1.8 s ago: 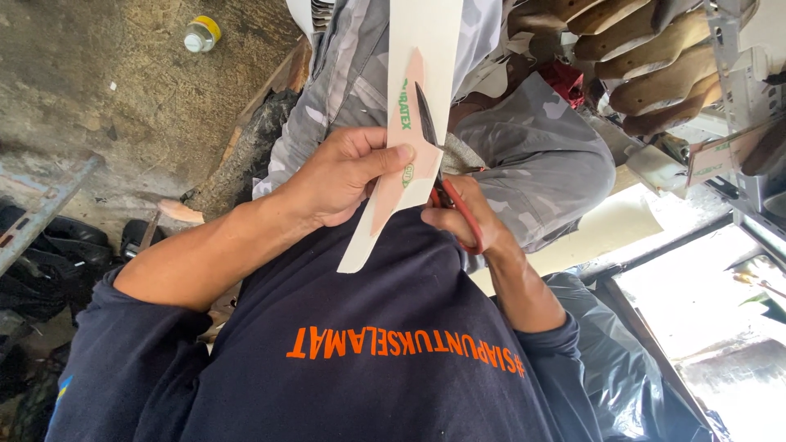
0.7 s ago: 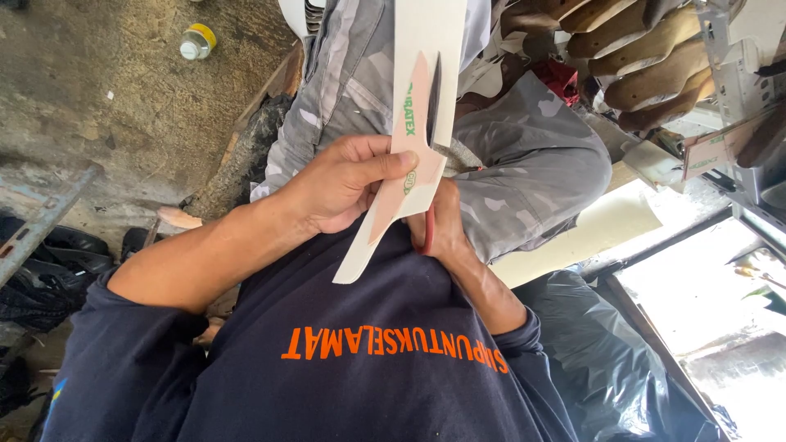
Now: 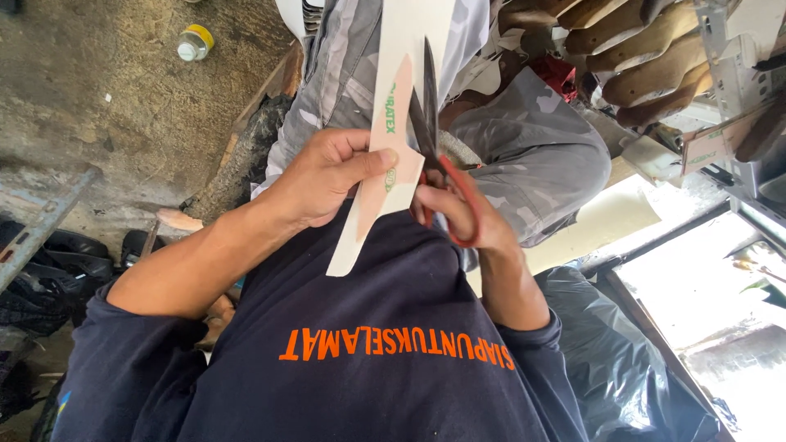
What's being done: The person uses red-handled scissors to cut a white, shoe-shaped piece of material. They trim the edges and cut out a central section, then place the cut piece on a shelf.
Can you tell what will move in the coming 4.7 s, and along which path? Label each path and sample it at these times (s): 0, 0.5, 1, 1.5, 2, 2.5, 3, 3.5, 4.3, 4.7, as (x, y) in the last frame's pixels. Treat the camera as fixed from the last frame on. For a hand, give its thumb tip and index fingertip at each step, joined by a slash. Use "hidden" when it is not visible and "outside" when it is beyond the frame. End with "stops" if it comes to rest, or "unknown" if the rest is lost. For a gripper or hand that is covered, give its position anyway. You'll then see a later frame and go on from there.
red-handled scissors: (436, 162) (426, 147) (424, 159) (418, 138) (421, 118) (494, 173) (528, 251) (479, 302) (474, 296) (478, 289)
pink pattern template with green lettering: (389, 145) (388, 147) (366, 142) (375, 160) (354, 153) (418, 138) (497, 227) (523, 256) (513, 269) (505, 263)
white shoe-shaped piece: hidden hidden hidden hidden (341, 182) (404, 136) (484, 228) (510, 264) (501, 273) (497, 265)
long white material strip: (409, 52) (408, 52) (400, 39) (409, 46) (396, 13) stops
left hand: (397, 156)/(404, 158) (400, 161)/(406, 164) (371, 156)/(380, 149) (381, 171)/(388, 169) (359, 164)/(367, 161) (419, 160)/(423, 148) (491, 262)/(495, 244) (516, 281)/(515, 263) (506, 300)/(514, 269) (506, 293)/(505, 269)
right hand: (421, 193)/(419, 217) (418, 168)/(404, 204) (454, 175)/(410, 213) (407, 166)/(408, 185) (406, 162)/(437, 177) (442, 209)/(441, 179) (477, 267)/(466, 248) (443, 319)/(447, 303) (443, 303)/(471, 321) (449, 297)/(457, 303)

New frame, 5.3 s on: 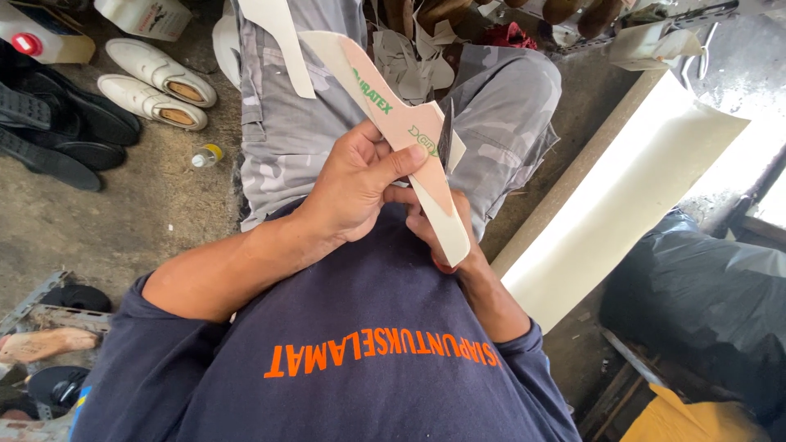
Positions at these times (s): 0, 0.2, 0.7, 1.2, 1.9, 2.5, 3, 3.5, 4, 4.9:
red-handled scissors: (446, 153) (456, 145) (450, 180) (455, 187) (462, 182) (510, 152) (570, 136) (466, 158) (421, 179) (427, 176)
pink pattern template with green lettering: (403, 126) (406, 127) (412, 118) (410, 117) (401, 126) (407, 104) (458, 159) (364, 36) (387, 42) (393, 63)
white shoe-shaped piece: (399, 133) (404, 133) (410, 124) (403, 120) (394, 128) (396, 107) (462, 165) (382, 61) (409, 63) (411, 82)
left hand: (425, 149)/(419, 137) (433, 149)/(429, 141) (438, 139)/(434, 133) (430, 155)/(429, 138) (416, 159)/(413, 144) (422, 107)/(408, 100) (407, 200)/(422, 172) (388, 64)/(381, 43) (404, 53)/(389, 42) (416, 91)/(403, 72)
right hand: (412, 213)/(419, 211) (407, 205)/(410, 211) (412, 205)/(413, 209) (415, 211)/(418, 211) (429, 202)/(438, 215) (460, 143)/(469, 143) (505, 127)/(521, 113) (436, 187)/(441, 197) (399, 206)/(402, 202) (403, 202)/(413, 212)

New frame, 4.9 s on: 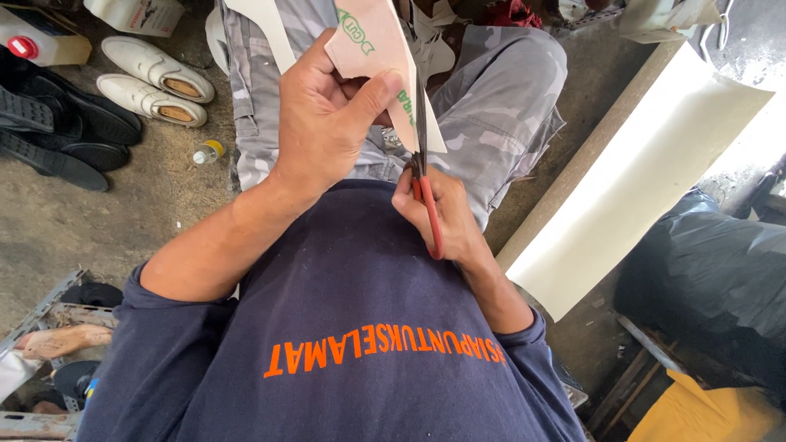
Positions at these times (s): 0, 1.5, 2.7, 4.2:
red-handled scissors: (421, 166) (432, 162) (437, 164) (547, 150)
pink pattern template with green lettering: (375, 49) (401, 118) (406, 139) (497, 157)
white shoe-shaped piece: (395, 68) (413, 106) (410, 129) (432, 124)
left hand: (400, 77)/(386, 58) (415, 156)/(409, 120) (410, 179)/(414, 146) (422, 130)/(433, 115)
right hand: (397, 194)/(408, 205) (406, 183)/(430, 192) (417, 188)/(437, 205) (483, 154)/(497, 148)

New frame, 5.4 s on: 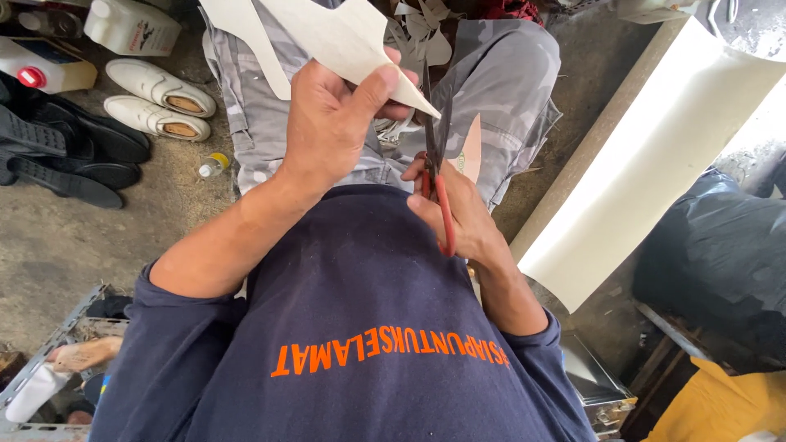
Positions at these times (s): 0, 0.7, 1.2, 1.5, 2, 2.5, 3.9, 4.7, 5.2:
red-handled scissors: (436, 169) (443, 168) (523, 139) (522, 139) (529, 125) (548, 134) (516, 143) (514, 160) (477, 144)
pink pattern template with green lettering: (470, 150) (470, 150) (470, 150) (470, 150) (470, 150) (470, 150) (470, 150) (485, 135) (395, 160)
white shoe-shaped piece: (348, 43) (347, 52) (361, 66) (332, 34) outside outside hidden hidden hidden
long white material strip: (242, 27) (242, 27) (242, 27) (242, 27) (242, 27) (242, 27) (242, 27) outside (246, 61)
left hand: (393, 71)/(402, 62) (390, 84)/(397, 75) (390, 103)/(402, 105) (366, 65)/(380, 60) outside outside unknown
right hand: (411, 198)/(407, 182) (427, 193)/(443, 205) (492, 152)/(492, 160) (493, 150)/(493, 159) (499, 138)/(500, 153) (522, 140)/(518, 154) (499, 131)/(510, 132) (495, 155)/(511, 158) (422, 166)/(432, 157)

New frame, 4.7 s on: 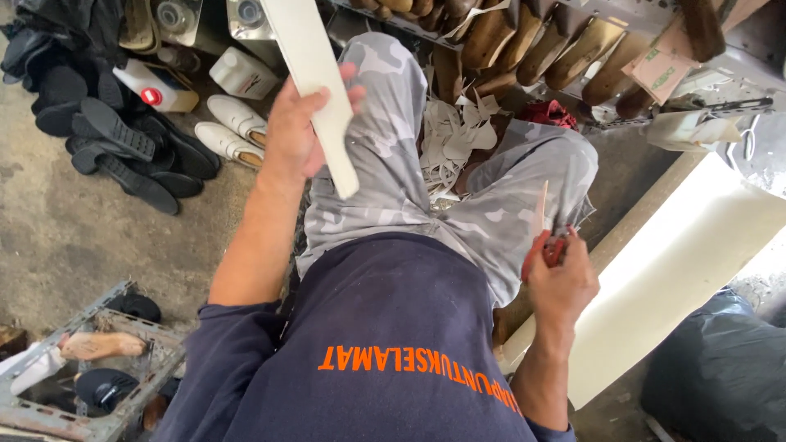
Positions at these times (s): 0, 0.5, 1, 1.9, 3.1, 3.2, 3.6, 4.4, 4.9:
red-handled scissors: (555, 243) (534, 226) (522, 229) (498, 186) (479, 185) (478, 186) (487, 184) (530, 188) (513, 177)
pink pattern template with green lettering: (540, 219) (477, 222) (454, 235) (426, 175) (427, 178) (427, 179) (430, 178) (433, 172) (445, 174)
long white material strip: (313, 74) (386, 128) (404, 134) (413, 142) (417, 152) (417, 152) (422, 153) (427, 152) (440, 150)
left hand: (331, 94)/(333, 63) (397, 151)/(410, 125) (417, 164)/(431, 138) (389, 162)/(454, 171) (393, 160)/(460, 166) (392, 162)/(459, 166) (398, 158)/(461, 163) (435, 183)/(461, 165) (441, 179)/(460, 175)
right hand: (539, 236)/(553, 241) (483, 234)/(492, 228) (473, 234)/(486, 224) (445, 188)/(462, 181) (443, 190)/(459, 181) (443, 191)/(458, 182) (449, 192)/(463, 183) (481, 190)/(502, 179) (465, 196)/(482, 178)

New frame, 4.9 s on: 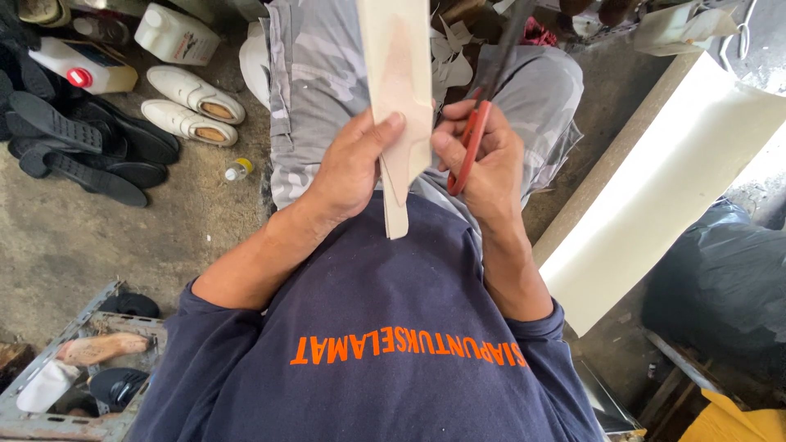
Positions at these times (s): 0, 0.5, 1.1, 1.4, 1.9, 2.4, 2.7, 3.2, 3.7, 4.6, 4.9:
red-handled scissors: (483, 104) (476, 116) (445, 147) (453, 153) (452, 166) (454, 169) (469, 170) (461, 167) (467, 176) (450, 186) (452, 185)
pink pattern template with green lettering: (402, 110) (414, 123) (387, 89) (389, 87) (386, 111) (387, 116) (387, 113) (403, 109) (424, 116) (403, 133) (397, 125)
long white material strip: (397, 86) (419, 45) (374, 61) (380, 65) (370, 74) (377, 88) (375, 88) (392, 80) (420, 86) (390, 102) (387, 98)
left hand: (401, 119)/(422, 112) (418, 138)/(426, 120) (386, 100)/(400, 87) (391, 109)/(403, 99) (368, 79)/(395, 38) (368, 83)/(406, 50) (371, 82)/(400, 46) (406, 133)/(423, 91) (419, 167)/(425, 127) (384, 142)/(432, 132) (406, 153)/(404, 140)
right hand: (431, 136)/(449, 112) (429, 143)/(444, 129) (409, 188)/(422, 166) (407, 184)/(423, 173) (407, 201)/(423, 196) (408, 210)/(417, 198) (439, 195)/(429, 192) (414, 191)/(434, 197) (417, 194)/(427, 196) (409, 212)/(422, 223) (414, 206)/(423, 209)

